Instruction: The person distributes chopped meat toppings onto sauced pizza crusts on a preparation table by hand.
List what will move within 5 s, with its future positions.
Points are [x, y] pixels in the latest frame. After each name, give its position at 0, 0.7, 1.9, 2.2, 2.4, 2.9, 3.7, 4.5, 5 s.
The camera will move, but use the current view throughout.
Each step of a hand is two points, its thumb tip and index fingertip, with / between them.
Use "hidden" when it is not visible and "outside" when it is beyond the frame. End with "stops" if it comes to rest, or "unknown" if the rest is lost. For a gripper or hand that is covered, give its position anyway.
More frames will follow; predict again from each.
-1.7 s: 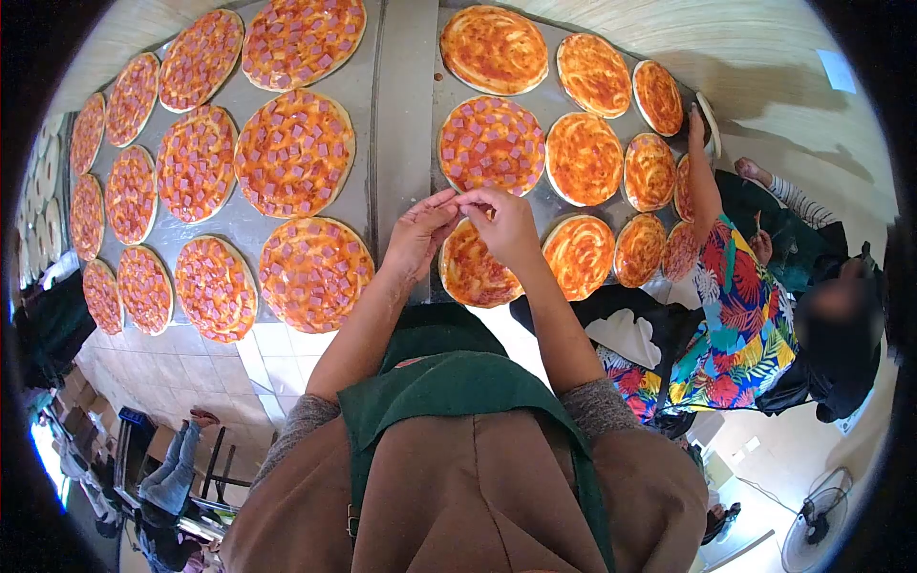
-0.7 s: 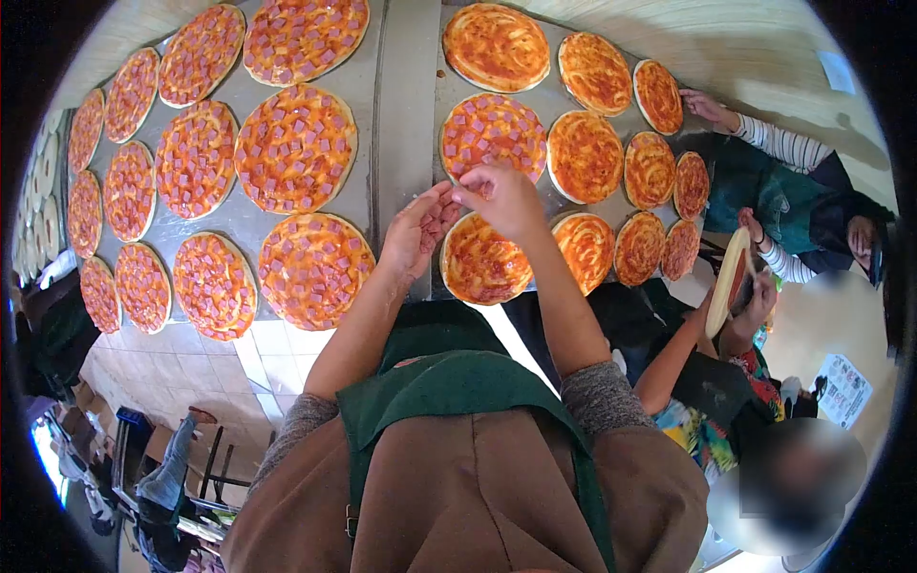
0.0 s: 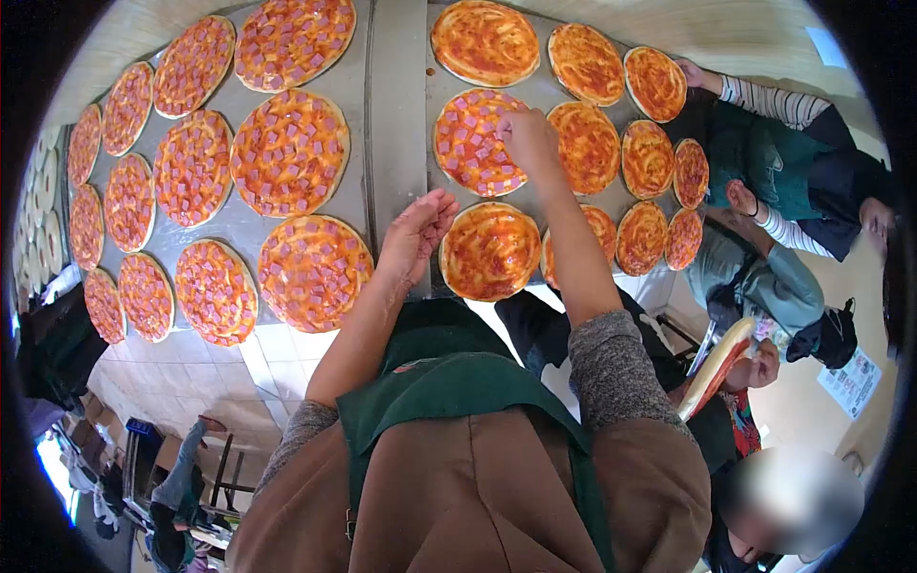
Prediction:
handful of chopped pink meat: [434, 222] [450, 245] [414, 333] [428, 332] [437, 329] [390, 332] [363, 342] stops
left hand: [430, 199]/[442, 193] [444, 224]/[465, 206] [390, 321]/[429, 283] [406, 317]/[443, 289] [415, 314]/[449, 296] [369, 323]/[393, 299] [337, 334]/[359, 310] stops
right hand: [509, 127]/[503, 127] [525, 218]/[522, 208] [421, 385]/[432, 366] [437, 372]/[444, 356] [476, 366]/[478, 350] [515, 287]/[510, 276] [456, 255]/[461, 254] [457, 265]/[455, 256] [448, 260]/[456, 260]

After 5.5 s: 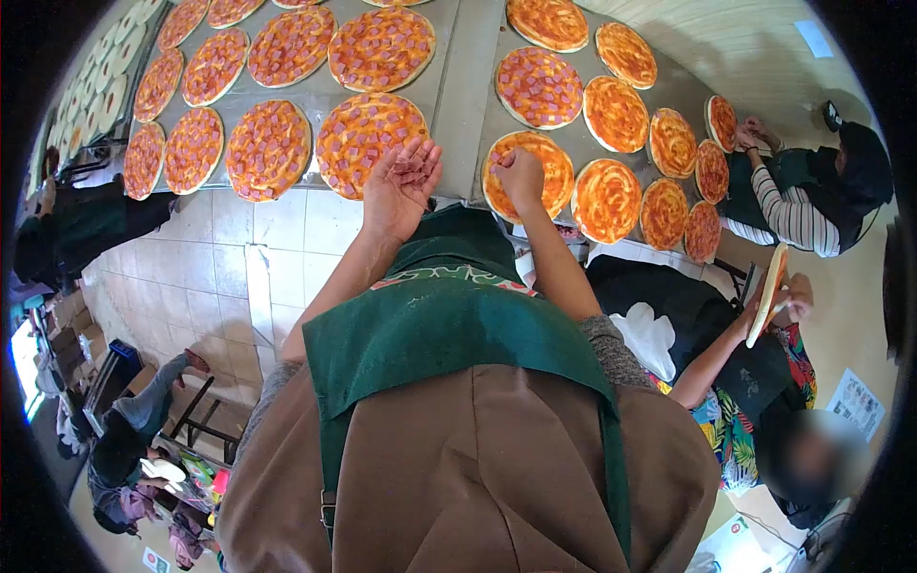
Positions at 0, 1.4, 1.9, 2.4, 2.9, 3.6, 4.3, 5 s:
handful of chopped pink meat: [411, 172] [412, 173] [419, 170] [428, 170] [431, 175] [437, 176] [444, 176] [463, 192]
left hand: [392, 150]/[420, 142] [394, 151]/[422, 142] [403, 149]/[431, 144] [414, 151]/[442, 145] [417, 154]/[445, 149] [423, 154]/[452, 150] [428, 153]/[458, 149] [461, 161]/[489, 168]
right hand: [493, 167]/[507, 169] [496, 196]/[503, 196] [510, 189]/[512, 188] [507, 208]/[510, 207] [513, 207]/[519, 204] [519, 215]/[523, 214] [533, 219]/[540, 216] [491, 191]/[494, 180]

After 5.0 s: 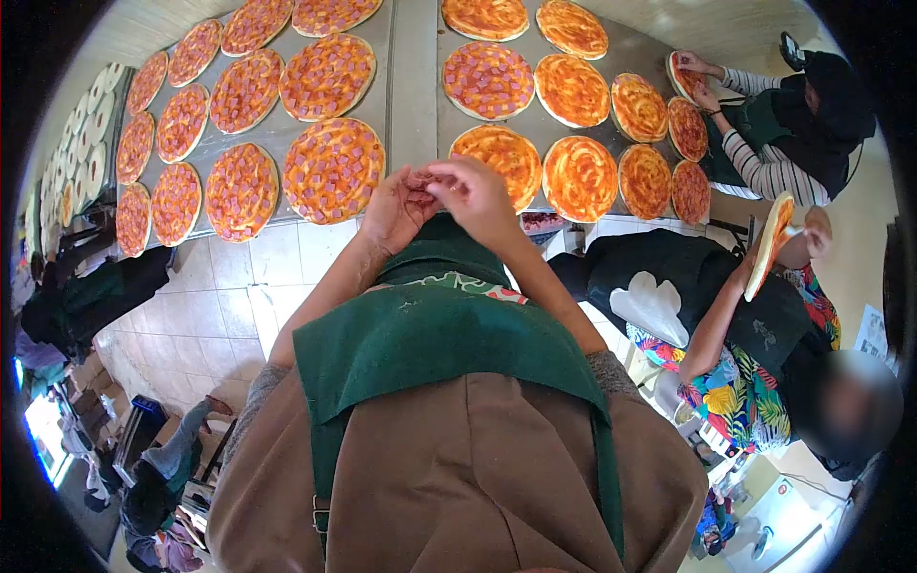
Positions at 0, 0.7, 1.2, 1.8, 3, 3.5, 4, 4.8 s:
handful of chopped pink meat: [415, 196] [413, 193] [416, 194] [408, 190] [404, 192] [405, 193] [397, 193] [392, 193]
left hand: [407, 166]/[437, 168] [402, 167]/[433, 169] [402, 168]/[432, 170] [395, 164]/[424, 166] [392, 168]/[420, 170] [392, 167]/[421, 169] [380, 169]/[411, 168] [375, 168]/[403, 168]
right hand: [434, 188]/[437, 177] [525, 188]/[523, 191] [519, 202]/[526, 199] [532, 197]/[533, 197] [541, 177]/[547, 180] [540, 165]/[540, 169] [549, 147]/[546, 149] [541, 132]/[539, 131]

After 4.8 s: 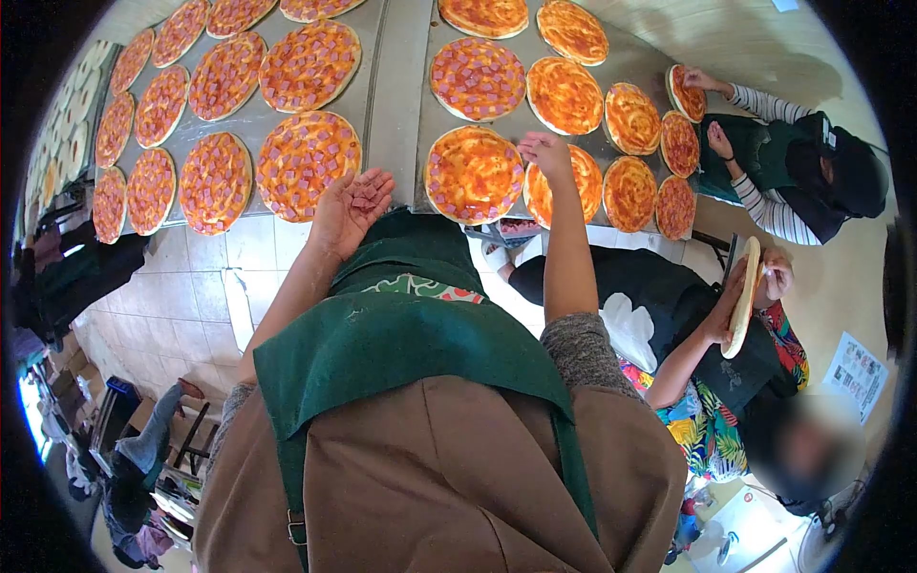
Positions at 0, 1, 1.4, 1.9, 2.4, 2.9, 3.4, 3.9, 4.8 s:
handful of chopped pink meat: [365, 198] [363, 200] [355, 199] [376, 192] [383, 198] [386, 197] [364, 200] [352, 202] [353, 199]
left hand: [348, 171]/[378, 171] [343, 177]/[372, 174] [336, 179]/[365, 174] [358, 167]/[391, 165] [363, 168]/[399, 176] [375, 176]/[403, 169] [355, 178]/[374, 172] [339, 182]/[361, 176] [343, 180]/[363, 176]
right hand: [527, 138]/[525, 136] [503, 126]/[499, 126] [494, 123]/[488, 122] [466, 119]/[471, 117] [395, 190]/[385, 174] [412, 164]/[399, 163] [461, 149]/[458, 141] [447, 138]/[449, 133] [468, 131]/[468, 125]

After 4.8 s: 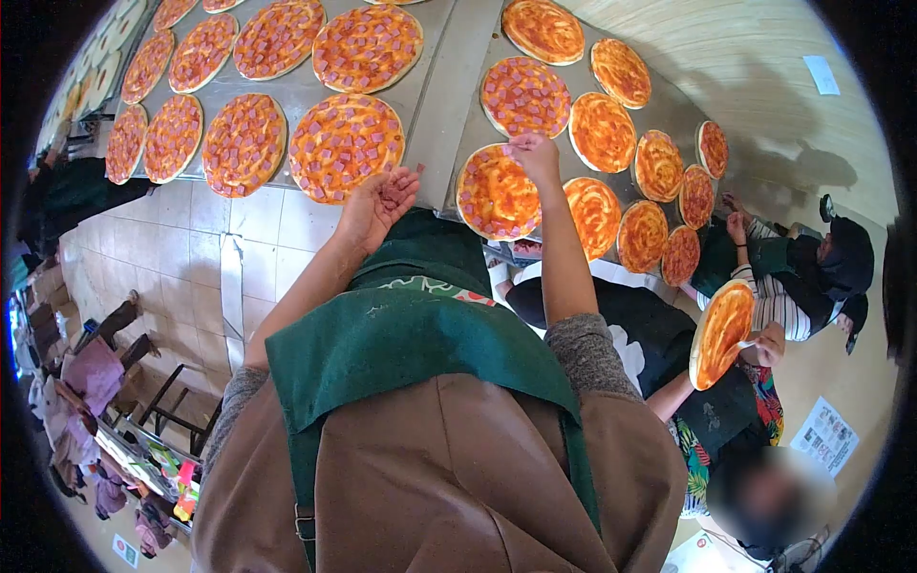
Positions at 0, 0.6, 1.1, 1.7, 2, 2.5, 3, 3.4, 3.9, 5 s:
right hand: [509, 149]/[510, 143] [501, 148]/[500, 141] [523, 147]/[534, 146] [521, 155]/[539, 153] [515, 153]/[532, 144] [532, 160]/[547, 156] [546, 180]/[566, 177] [550, 165]/[546, 165] [541, 159]/[545, 157] [489, 198]/[494, 193]

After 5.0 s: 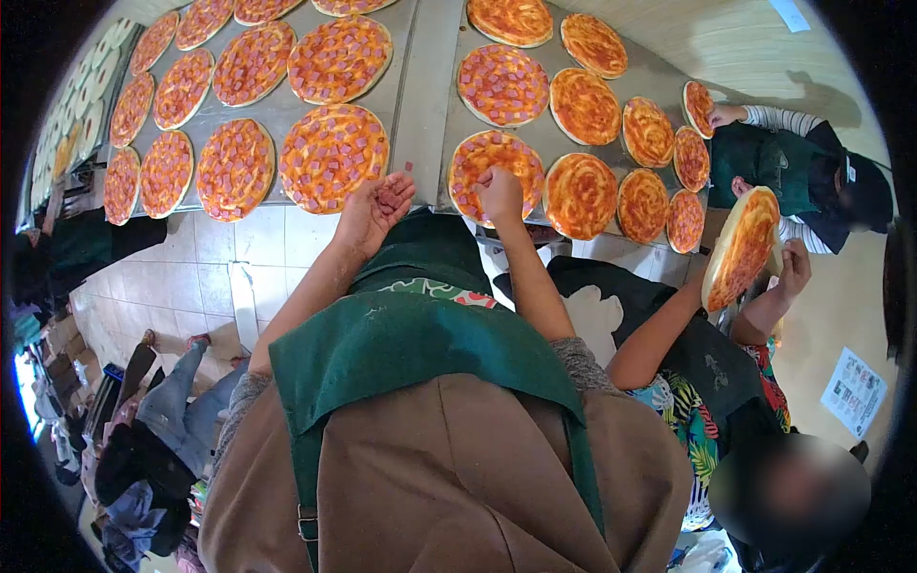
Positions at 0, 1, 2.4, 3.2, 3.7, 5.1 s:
handful of chopped pink meat: [390, 198] [387, 199] [382, 201] [379, 203] [377, 204] [418, 210]
left hand: [378, 179]/[402, 176] [377, 178]/[396, 175] [374, 179]/[391, 177] [366, 183]/[389, 177] [364, 183]/[385, 178] [417, 185]/[440, 190]
right hand: [481, 185]/[485, 180] [480, 167]/[486, 164] [511, 150]/[502, 143] [489, 151]/[492, 148] [412, 164]/[416, 160] [444, 199]/[448, 191]

